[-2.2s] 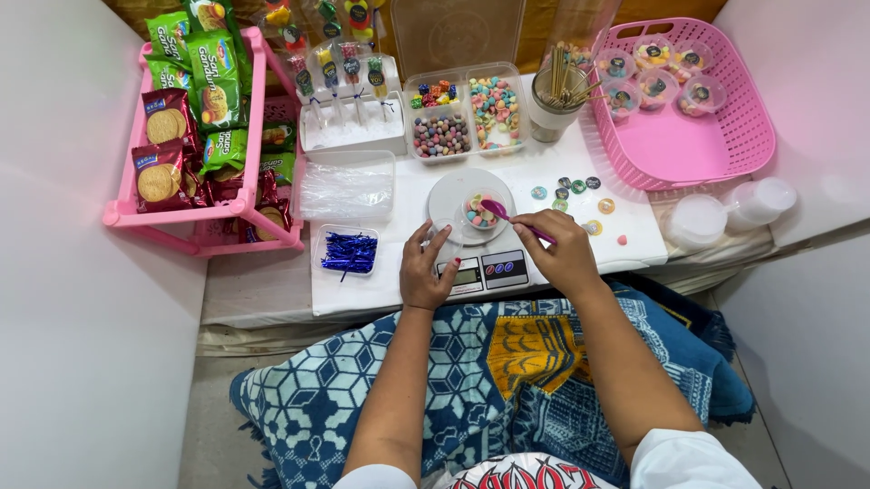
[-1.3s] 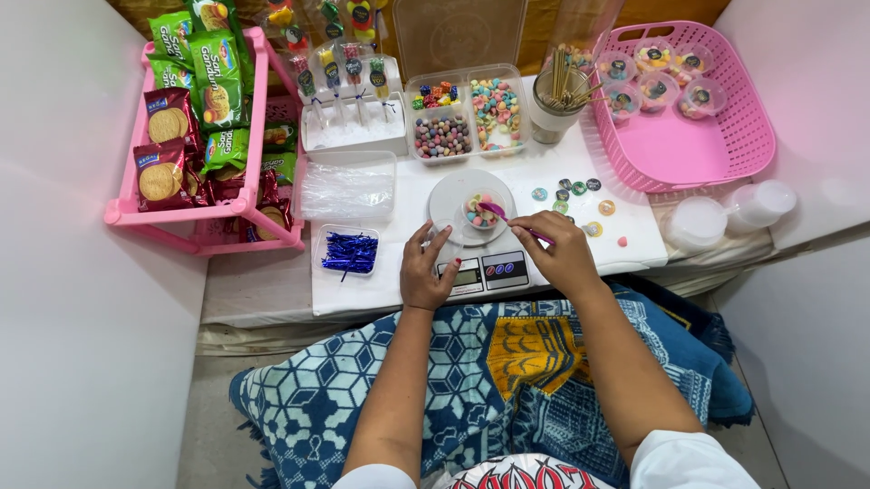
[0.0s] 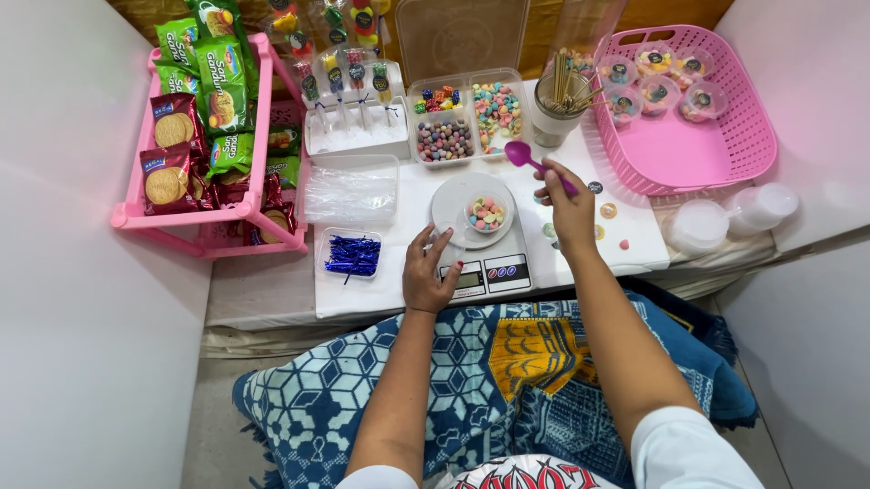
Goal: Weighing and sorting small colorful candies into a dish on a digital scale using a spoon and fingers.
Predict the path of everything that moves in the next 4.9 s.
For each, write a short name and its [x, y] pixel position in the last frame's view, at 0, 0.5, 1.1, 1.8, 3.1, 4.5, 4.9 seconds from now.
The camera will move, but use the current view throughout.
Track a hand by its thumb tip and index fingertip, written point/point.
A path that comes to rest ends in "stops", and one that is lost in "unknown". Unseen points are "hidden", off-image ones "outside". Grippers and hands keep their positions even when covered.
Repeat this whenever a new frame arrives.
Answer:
purple plastic spoon: [540, 167] [518, 150] stops
small clear cup of candies: [485, 216] [485, 216] [480, 213] [489, 225] [488, 232] [487, 245] [488, 245]
clear round plastic lid: [447, 250] [448, 247] [447, 245] [462, 214] [484, 223] [485, 239] [487, 239]
left hand: [459, 263]/[453, 229] [462, 263]/[451, 229] [460, 257]/[435, 217] [467, 237]/[436, 198] [482, 229]/[475, 206] [483, 223]/[481, 224] [475, 224]/[482, 223]
right hand: [549, 173]/[543, 162] [523, 162]/[553, 151] [500, 224]/[504, 204] [506, 213]/[503, 206] [511, 202]/[500, 203] [491, 218]/[483, 228] [492, 212]/[490, 226]

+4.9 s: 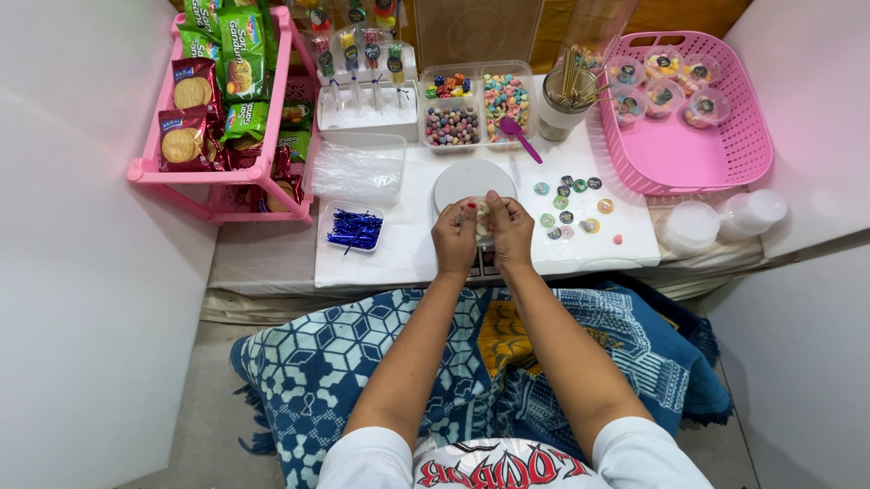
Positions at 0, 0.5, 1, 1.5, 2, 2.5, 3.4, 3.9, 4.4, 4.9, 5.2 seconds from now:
small clear cup of candies: [483, 221] [481, 217] [473, 208] stops
clear round plastic lid: [483, 217] [481, 213] [473, 204] stops
round green sticker: [560, 202] [560, 202] [560, 202] [560, 202] [560, 202] [560, 202] [569, 203] [561, 201] [547, 202] [515, 206] [489, 203]
left hand: [472, 200]/[478, 201] [467, 195]/[474, 203] [458, 188]/[457, 183] [457, 247]/[445, 218] [469, 250]/[447, 209] [473, 251]/[448, 207] [473, 255]/[442, 210] stops
right hand: [490, 191]/[487, 205] [484, 186]/[482, 199] [485, 181]/[487, 184] [499, 244]/[524, 207] [495, 255]/[519, 207] [499, 254]/[515, 208] [567, 208]/[575, 202] [563, 201]/[564, 196] [548, 205]/[551, 195] [514, 207]/[515, 198] [487, 202]/[491, 196]

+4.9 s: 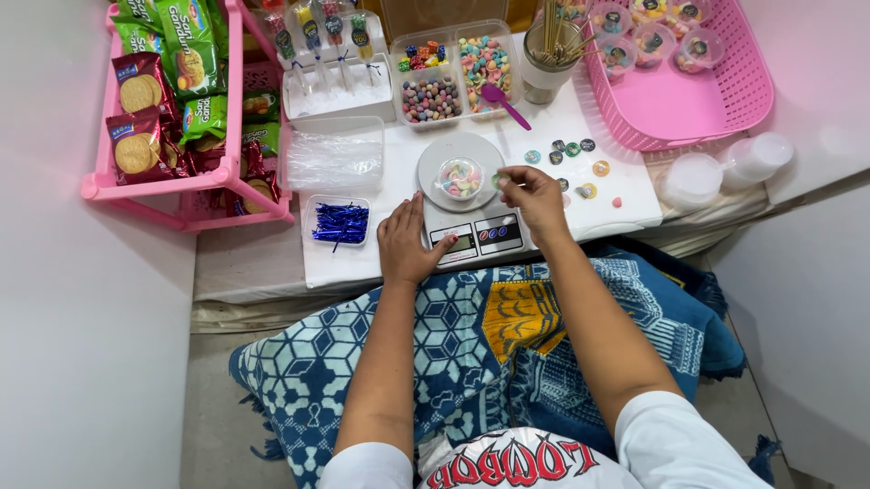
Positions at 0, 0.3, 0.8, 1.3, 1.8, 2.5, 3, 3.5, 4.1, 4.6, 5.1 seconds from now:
round green sticker: [500, 181] [473, 180] [458, 174] [459, 174] [461, 178] [462, 182] [466, 181] [464, 184] [465, 189] stops
left hand: [458, 237]/[421, 193] [458, 237]/[421, 193] [459, 238]/[422, 193] [460, 240]/[423, 193] [451, 235]/[422, 191] [461, 178]/[445, 177] [460, 182]/[447, 178] [455, 183]/[446, 180] [460, 184]/[448, 183] [466, 197]/[451, 182] [456, 190]/[451, 186]
right hand: [500, 182]/[500, 172] [471, 179]/[474, 173] [458, 171]/[464, 168] [475, 158]/[475, 148] [478, 179]/[466, 168] [474, 190]/[468, 175] [469, 185]/[478, 165] [474, 184]/[473, 166] [468, 179]/[473, 172] [470, 182]/[473, 178] [465, 184]/[472, 185]

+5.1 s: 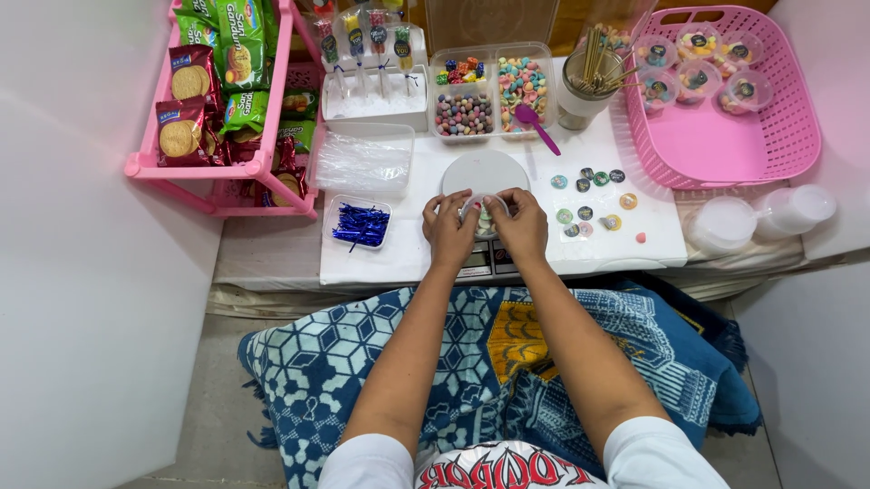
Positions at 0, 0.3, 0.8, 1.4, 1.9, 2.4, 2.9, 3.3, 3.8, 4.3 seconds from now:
left hand: [478, 208]/[474, 202] [477, 206]/[472, 202] [477, 206]/[472, 203] [476, 208]/[471, 203] [476, 207]/[471, 203] [476, 206]/[471, 203] [486, 209]/[475, 176] [491, 210]/[473, 182] stops
right hand: [488, 202]/[494, 204] [483, 209]/[492, 198] [487, 211]/[491, 196] [486, 219]/[489, 197] [491, 221]/[489, 196] [489, 220]/[489, 193] [487, 202]/[491, 182] [496, 197]/[492, 186] [491, 202]/[488, 192] [485, 207]/[486, 184]

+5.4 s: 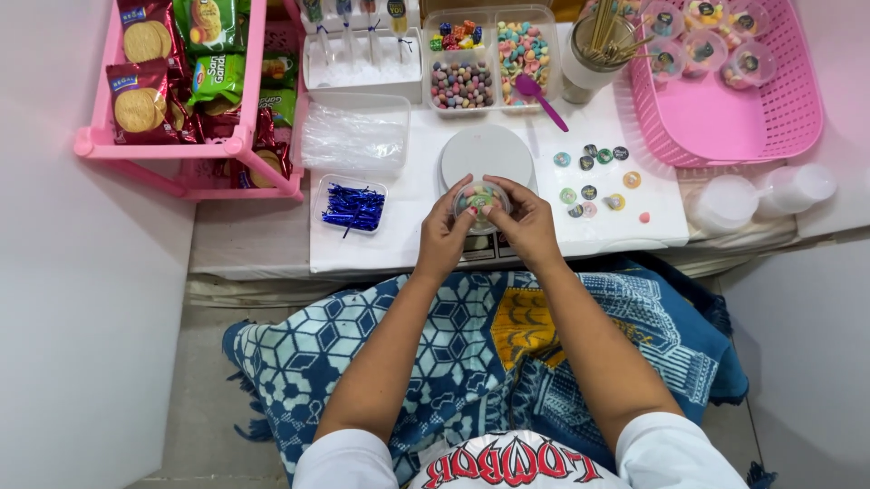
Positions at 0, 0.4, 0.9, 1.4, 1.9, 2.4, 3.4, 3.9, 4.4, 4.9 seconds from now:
small clear cup of candies: [480, 206] [477, 206] [479, 206] [483, 201] [497, 206] [494, 204] stops
clear round plastic lid: [480, 204] [477, 203] [479, 203] [483, 199] [499, 204] [495, 201] stops
round green sticker: [480, 200] [477, 201] [479, 200] [483, 199] [499, 205] [496, 200] [495, 202] [500, 191] [493, 196] [498, 202]
left hand: [474, 210]/[469, 175] [473, 207]/[464, 172] [473, 206]/[466, 169] [474, 209]/[467, 175] [506, 230]/[479, 175] [504, 232]/[474, 176] stops
right hand: [479, 213]/[486, 177] [476, 217]/[482, 180] [476, 217]/[481, 178] [486, 202]/[490, 174] [503, 189]/[501, 180] [499, 205]/[498, 177] [487, 208]/[509, 155] [508, 189]/[502, 184] [500, 205]/[498, 185] [503, 211]/[512, 198]

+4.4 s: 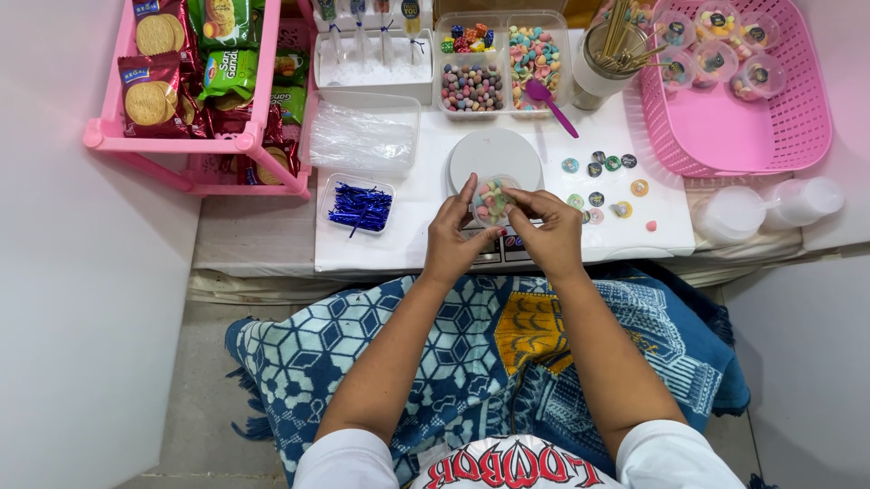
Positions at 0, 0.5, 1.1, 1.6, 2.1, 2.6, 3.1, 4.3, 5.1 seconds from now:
small clear cup of candies: [493, 202] [499, 205] [487, 205] [486, 209] [488, 215] [486, 211] [491, 211] [720, 127] [738, 105]
clear round plastic lid: [493, 200] [499, 203] [487, 202] [486, 206] [488, 212] [486, 208] [491, 208] [722, 123] [741, 102]
round green sticker: [502, 198] [505, 205] [490, 202] [487, 206] [489, 211] [487, 207] [491, 210] [724, 123] [741, 101]
left hand: [505, 229]/[471, 173] [506, 232]/[479, 177] [485, 218]/[472, 179] [477, 219]/[475, 180] [485, 213]/[480, 186] [484, 209]/[474, 175] [496, 223]/[481, 177] [463, 208]/[461, 180] [453, 197]/[455, 176]
right hand: [508, 207]/[507, 188] [510, 214]/[520, 202] [504, 212]/[492, 206] [499, 211]/[501, 204] [495, 219]/[509, 182] [493, 217]/[514, 178] [501, 214]/[519, 176] [735, 139]/[753, 128] [758, 107]/[768, 101]

